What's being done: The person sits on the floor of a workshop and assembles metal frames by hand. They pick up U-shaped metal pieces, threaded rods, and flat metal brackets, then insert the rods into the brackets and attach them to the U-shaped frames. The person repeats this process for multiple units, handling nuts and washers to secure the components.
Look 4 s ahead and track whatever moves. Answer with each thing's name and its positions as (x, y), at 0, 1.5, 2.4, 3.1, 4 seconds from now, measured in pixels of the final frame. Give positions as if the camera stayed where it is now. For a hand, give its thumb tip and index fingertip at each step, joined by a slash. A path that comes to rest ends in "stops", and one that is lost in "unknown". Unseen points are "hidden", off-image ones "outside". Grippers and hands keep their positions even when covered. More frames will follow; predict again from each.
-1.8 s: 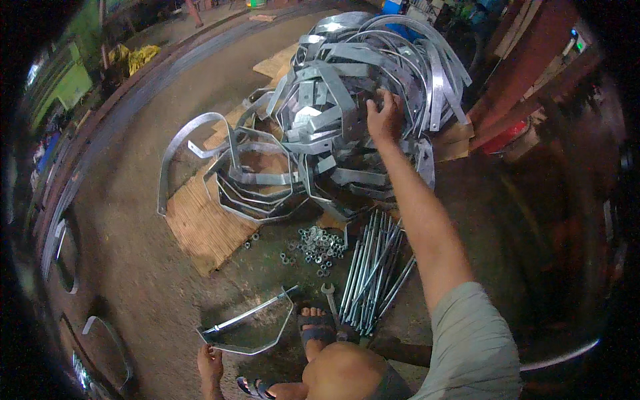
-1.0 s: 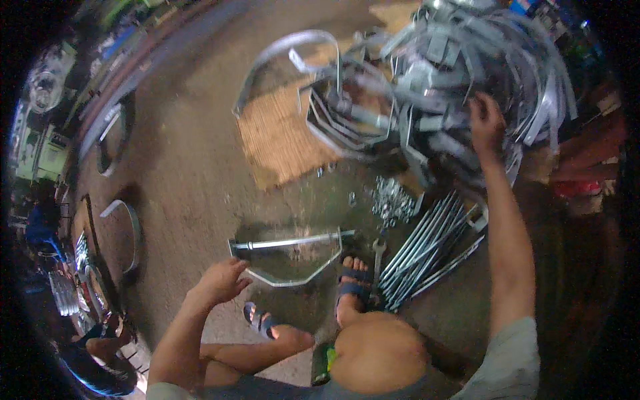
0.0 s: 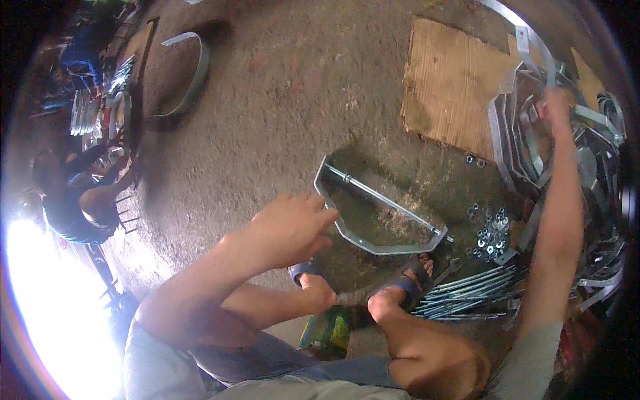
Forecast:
U-shaped metal band: (505, 10) (437, 7) (427, 21) stops
threaded rod with nuts: (388, 202) (388, 202) (388, 196) (394, 202) (375, 203)
left hand: (327, 243)/(333, 219) (318, 202)/(312, 182) (320, 176)/(307, 158) (323, 171)/(319, 166) (320, 184)/(304, 173)
right hand: (548, 90)/(548, 96) (540, 143)/(541, 136) (399, 190)/(410, 177) (384, 202)/(388, 198) (357, 202)/(359, 197)

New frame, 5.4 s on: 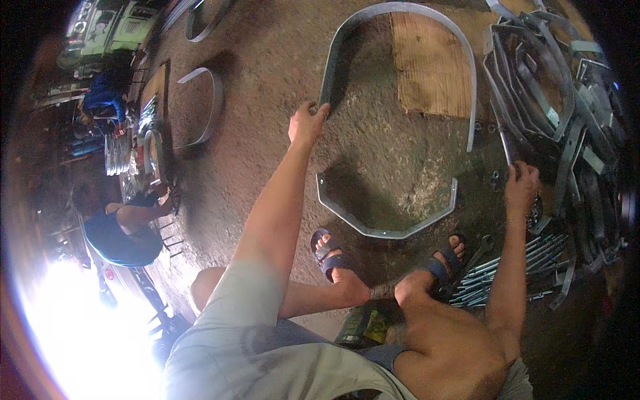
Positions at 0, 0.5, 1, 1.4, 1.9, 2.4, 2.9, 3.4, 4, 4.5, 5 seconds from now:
U-shaped metal band: (400, 7) (405, 21) (395, 25) (380, 36) (381, 32) (383, 38) (386, 39) (376, 40) (377, 40) (373, 32) (343, 12)
angular metal bracket: (386, 235) (386, 235) (386, 235) (386, 235) (386, 235) (386, 235) (383, 235) (356, 233) (357, 232) (355, 230) (396, 235)
left hand: (323, 109)/(313, 109) (332, 152)/(326, 150) (320, 167)/(316, 169) (306, 171)/(303, 173) (304, 169)/(303, 170) (311, 174)/(303, 173) (314, 177)/(303, 173) (458, 158)/(436, 138) (461, 143)/(448, 134) (465, 130)/(460, 127) (423, 80)/(426, 88)
right hand: (511, 164)/(519, 159) (479, 122)/(486, 111) (468, 130)/(474, 111) (451, 142)/(460, 124) (446, 134)/(455, 127) (448, 164)/(465, 156) (441, 196)/(458, 184) (433, 196)/(438, 189) (432, 194)/(434, 190) (429, 194)/(433, 187) (419, 200)/(430, 193)

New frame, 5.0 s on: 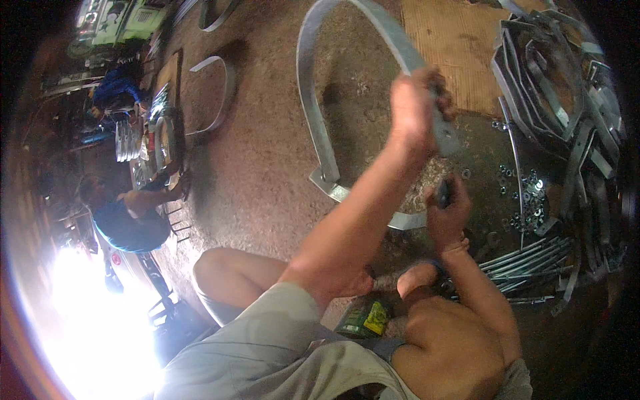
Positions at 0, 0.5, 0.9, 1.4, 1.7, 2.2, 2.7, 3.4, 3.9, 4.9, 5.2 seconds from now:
U-shaped metal band: (355, 3) (221, 93) (215, 128) (208, 138) (199, 145) (205, 130) (201, 146) (216, 142) (219, 143) (216, 137) (216, 136)
angular metal bracket: (400, 221) (396, 206) (412, 203) (422, 195) (405, 177) (386, 147) (390, 150) (379, 141) (386, 142) (368, 136) (367, 133)
left hand: (432, 71)/(435, 78) (260, 105)/(270, 100) (249, 131)/(244, 131) (283, 116)/(273, 136) (233, 105)/(245, 118) (257, 84)/(262, 106) (222, 92)/(237, 114) (300, 108)/(299, 97) (322, 108)/(312, 102) (338, 110)/(338, 92) (344, 119)/(339, 97)
right hand: (426, 190)/(437, 184) (413, 198)/(422, 181) (427, 183)/(432, 166) (439, 184)/(442, 156) (408, 173)/(411, 144) (374, 144)/(392, 115) (365, 138)/(385, 108) (367, 138)/(370, 115) (365, 148)/(383, 91) (351, 155)/(353, 102) (342, 150)/(347, 102)

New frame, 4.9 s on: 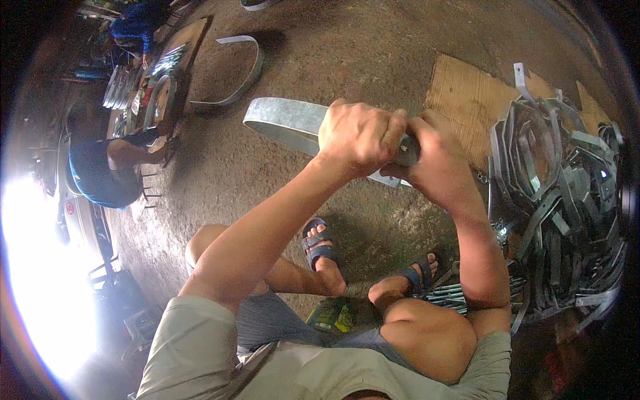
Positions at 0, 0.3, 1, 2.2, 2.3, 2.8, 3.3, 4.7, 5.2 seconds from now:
U-shaped metal band: (255, 112) (256, 112) (257, 111) (262, 96) (278, 73) (399, 63) (403, 83) (409, 89) (402, 89)
angular metal bracket: (406, 158) (406, 155) (407, 157) (410, 182) (437, 183) (406, 229) (376, 237) (375, 251) (373, 252)
left hand: (392, 132)/(397, 118) (393, 139)/(395, 122) (389, 170)/(400, 124) (356, 132)/(351, 90) (342, 120)/(329, 80) (363, 162)/(357, 136) (327, 190)/(327, 161) (332, 197)/(322, 184) (326, 193)/(326, 181)
right hand: (392, 168)/(408, 130) (388, 162)/(404, 129) (382, 164)/(413, 133) (399, 149)/(406, 133) (409, 128)/(417, 116) (457, 164)/(459, 165) (443, 199)/(456, 192) stops

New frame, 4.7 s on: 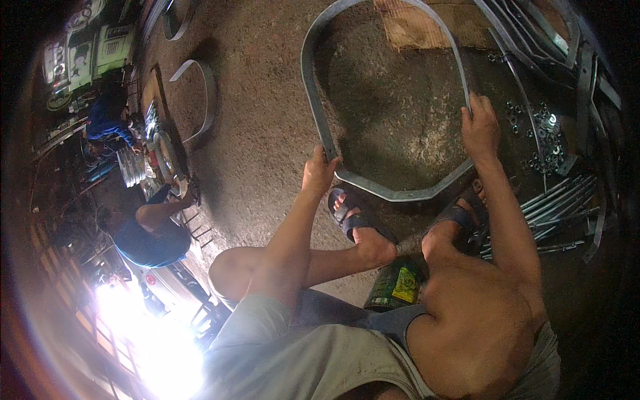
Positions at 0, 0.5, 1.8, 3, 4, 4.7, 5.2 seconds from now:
U-shaped metal band: (345, 4) (338, 9) (323, 17) (314, 31) outside outside outside
angular metal bracket: (412, 196) (412, 197) (407, 210) (401, 205) (411, 199) (405, 199) (413, 199)
left hand: (341, 158)/(325, 150) (333, 157)/(328, 145) (311, 98)/(307, 103) (325, 149)/(318, 152) (468, 111)/(455, 105) (411, 149)/(405, 146) (464, 84)/(453, 77)
right hand: (467, 107)/(473, 93) (464, 106)/(470, 91) (466, 122)/(469, 105) (510, 120)/(512, 115) (476, 155)/(482, 148) (494, 148)/(508, 141) (461, 164)/(469, 144)

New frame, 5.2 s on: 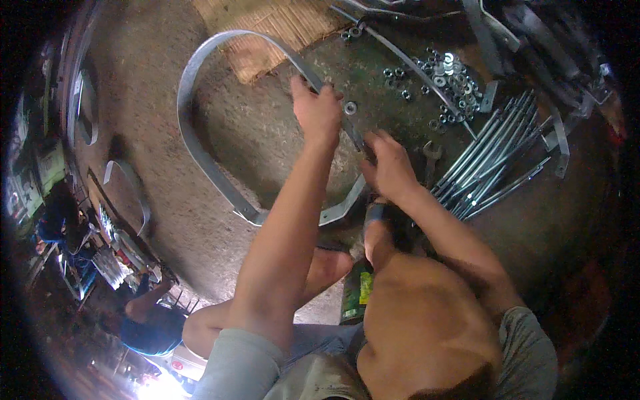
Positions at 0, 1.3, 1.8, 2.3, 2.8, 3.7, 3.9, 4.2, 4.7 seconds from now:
U-shaped metal band: (222, 37) (104, 130) (102, 131) (123, 75) (217, 41) (220, 45) (216, 47) (216, 35) (226, 23)
angular metal bracket: (333, 214) (338, 198) (341, 196) (340, 206) (346, 206) (343, 202) stops
threaded rod with nuts: (415, 67) (415, 67) (415, 67) (415, 67) (415, 67) (415, 67) (420, 60) (411, 50) (297, 180)
left hand: (329, 81)/(317, 79) (106, 166)/(120, 144) (108, 168)/(120, 145) (163, 63)/(188, 50) (327, 76)/(311, 71) (259, 204)/(255, 201) (254, 209)/(250, 205) (264, 206)/(259, 204) (273, 198)/(271, 191)
right hand: (364, 161)/(364, 137) (372, 154)/(373, 144) (377, 144)/(376, 138) (371, 130)/(375, 128) (378, 145)/(393, 126) (447, 77)/(451, 70) (455, 76)/(459, 77) (441, 85)/(445, 80) (370, 165)/(375, 156)

